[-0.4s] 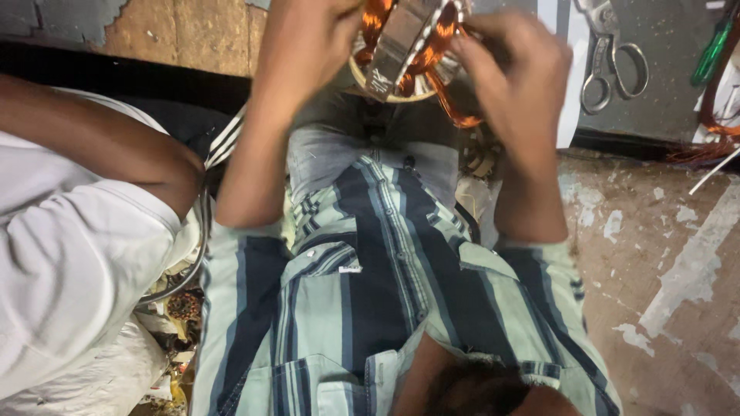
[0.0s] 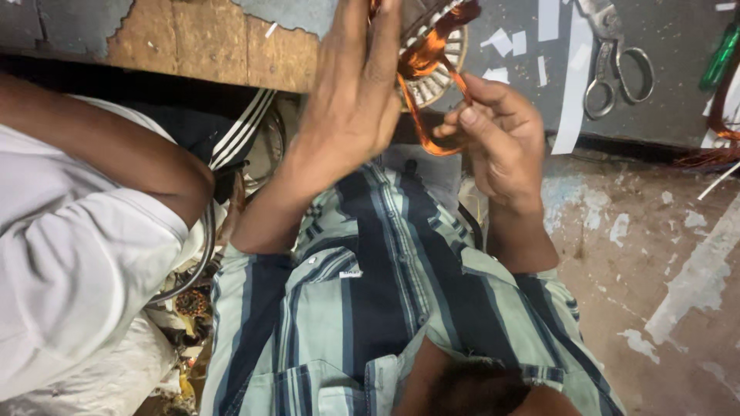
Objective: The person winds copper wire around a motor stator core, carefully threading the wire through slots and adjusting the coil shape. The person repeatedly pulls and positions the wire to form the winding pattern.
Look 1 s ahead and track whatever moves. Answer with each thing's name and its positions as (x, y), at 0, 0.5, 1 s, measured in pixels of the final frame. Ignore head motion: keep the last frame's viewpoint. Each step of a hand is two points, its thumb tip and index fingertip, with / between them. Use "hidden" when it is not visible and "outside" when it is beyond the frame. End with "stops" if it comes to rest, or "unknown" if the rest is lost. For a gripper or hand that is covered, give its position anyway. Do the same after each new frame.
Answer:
copper wire coil loop: (437, 121) (435, 121) (442, 141)
left hand: (385, 84)/(380, 10) (409, 74)/(374, 45) (397, 120)/(350, 86)
right hand: (470, 108)/(464, 78) (469, 106)/(453, 91) (469, 167)/(458, 163)

